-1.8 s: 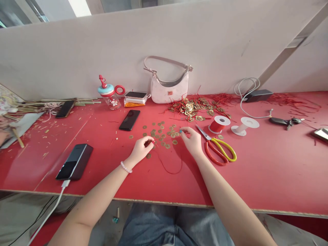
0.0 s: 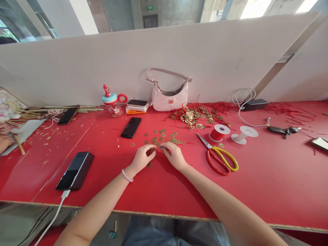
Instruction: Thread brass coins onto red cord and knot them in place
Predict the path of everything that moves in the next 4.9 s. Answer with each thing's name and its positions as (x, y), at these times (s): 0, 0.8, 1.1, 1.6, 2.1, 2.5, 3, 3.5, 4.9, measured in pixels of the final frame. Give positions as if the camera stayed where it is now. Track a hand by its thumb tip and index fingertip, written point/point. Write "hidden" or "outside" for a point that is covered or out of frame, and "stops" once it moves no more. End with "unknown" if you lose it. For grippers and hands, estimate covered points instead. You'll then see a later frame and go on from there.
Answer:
left hand: (155, 152)/(158, 149) (156, 153)/(159, 152) (156, 153)/(159, 152) (155, 152)/(158, 151) (158, 155)/(160, 155) (158, 155)/(159, 155) (153, 147)/(155, 146) (148, 142)/(149, 140) (151, 146)/(153, 145)
right hand: (164, 148)/(159, 147) (164, 153)/(160, 153) (165, 153)/(161, 153) (164, 152)/(160, 152) (164, 150)/(159, 150) (164, 152)/(162, 152) (160, 156)/(154, 152) (168, 147)/(171, 130) (161, 159)/(165, 165)

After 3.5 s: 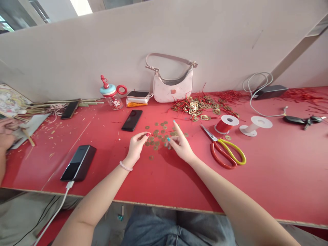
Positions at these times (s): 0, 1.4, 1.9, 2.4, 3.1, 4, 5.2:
red cord with threaded brass coins: (155, 138) (156, 143) (155, 146) (156, 147) (158, 148) (166, 147) (155, 143)
left hand: (148, 135)/(150, 133) (152, 139)/(154, 138) (153, 141)/(155, 140) (153, 143)/(156, 141) (157, 148)/(161, 147) (161, 154)/(163, 154) (153, 140)/(156, 137)
right hand: (169, 140)/(173, 122) (162, 152)/(166, 158) (161, 155)/(163, 160) (161, 153)/(162, 158) (161, 149)/(157, 147) (179, 129)/(180, 132) (164, 151)/(158, 144)

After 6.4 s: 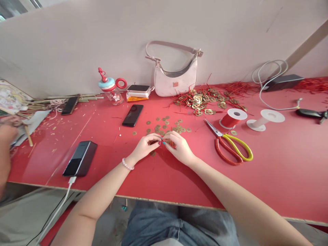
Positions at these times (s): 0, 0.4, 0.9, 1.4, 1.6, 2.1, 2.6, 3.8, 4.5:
left hand: (161, 142)/(162, 142) (161, 142)/(163, 143) (161, 143)/(162, 144) (161, 142)/(163, 142) (162, 144)/(164, 144) (162, 147)/(165, 146) (161, 143)/(162, 144) (154, 143)/(157, 142) (159, 149)/(161, 148)
right hand: (166, 142)/(162, 142) (166, 142)/(165, 144) (167, 141)/(166, 143) (169, 141)/(165, 141) (169, 141)/(165, 140) (171, 137)/(168, 137) (167, 143)/(163, 143) (164, 147)/(162, 148) (163, 144)/(163, 143)

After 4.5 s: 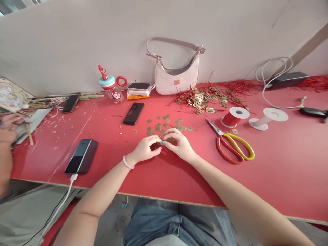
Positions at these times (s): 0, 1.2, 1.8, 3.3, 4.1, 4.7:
red cord with threaded brass coins: (162, 145) (159, 142) (161, 144) (162, 136) (163, 141) (164, 143)
left hand: (160, 147)/(162, 146) (157, 143)/(159, 141) (158, 146)/(160, 144) (157, 136)/(158, 135) (159, 142)/(162, 141) (161, 145)/(163, 143)
right hand: (164, 142)/(164, 142) (165, 145)/(165, 144) (166, 145)/(163, 145) stops

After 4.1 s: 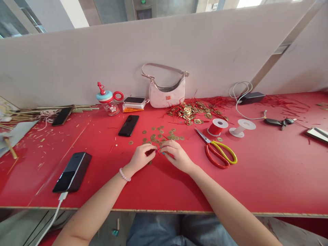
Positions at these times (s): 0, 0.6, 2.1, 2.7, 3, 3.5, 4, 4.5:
red cord with threaded brass coins: (158, 150) (159, 152) (157, 154) (160, 148) (161, 146) (164, 141) (158, 147) (158, 149)
left hand: (155, 151)/(158, 150) (157, 154)/(159, 152) (155, 153)/(155, 153) (155, 147)/(156, 146) (152, 144)/(152, 144) (152, 144)/(152, 144) (152, 145)/(153, 144) (155, 149)/(157, 148)
right hand: (165, 152)/(160, 153) (164, 153)/(161, 155) (165, 151)/(163, 151) (167, 149)/(162, 138) (174, 139)/(172, 140) (192, 131)/(190, 129) (164, 150)/(167, 156) (162, 158)/(166, 164)

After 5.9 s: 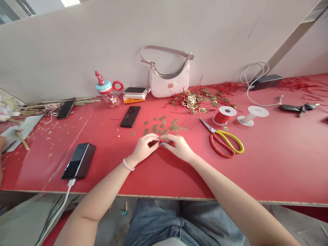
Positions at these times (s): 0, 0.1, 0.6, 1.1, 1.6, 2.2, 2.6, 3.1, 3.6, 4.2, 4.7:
red cord with threaded brass coins: (160, 142) (160, 142) (162, 144) (162, 144) (162, 144) (163, 144) (164, 142) (167, 142) (167, 145) (159, 143) (156, 138)
left hand: (159, 142)/(161, 142) (159, 143)/(162, 142) (160, 146)/(163, 146) (160, 146)/(163, 145) (159, 146)/(163, 146) (160, 145)/(163, 145) (159, 144)/(161, 144) (159, 147)/(163, 147) (162, 151)/(165, 151) (158, 144)/(159, 145) (155, 137)/(157, 135)
right hand: (164, 144)/(159, 141) (164, 144)/(159, 141) (166, 146)/(164, 145) (166, 147)/(164, 146) (167, 146)/(165, 146) (171, 135)/(172, 134) (182, 126)/(184, 128) (185, 125)/(188, 127) (180, 127)/(182, 129) (172, 136)/(171, 136) (162, 145)/(161, 147)

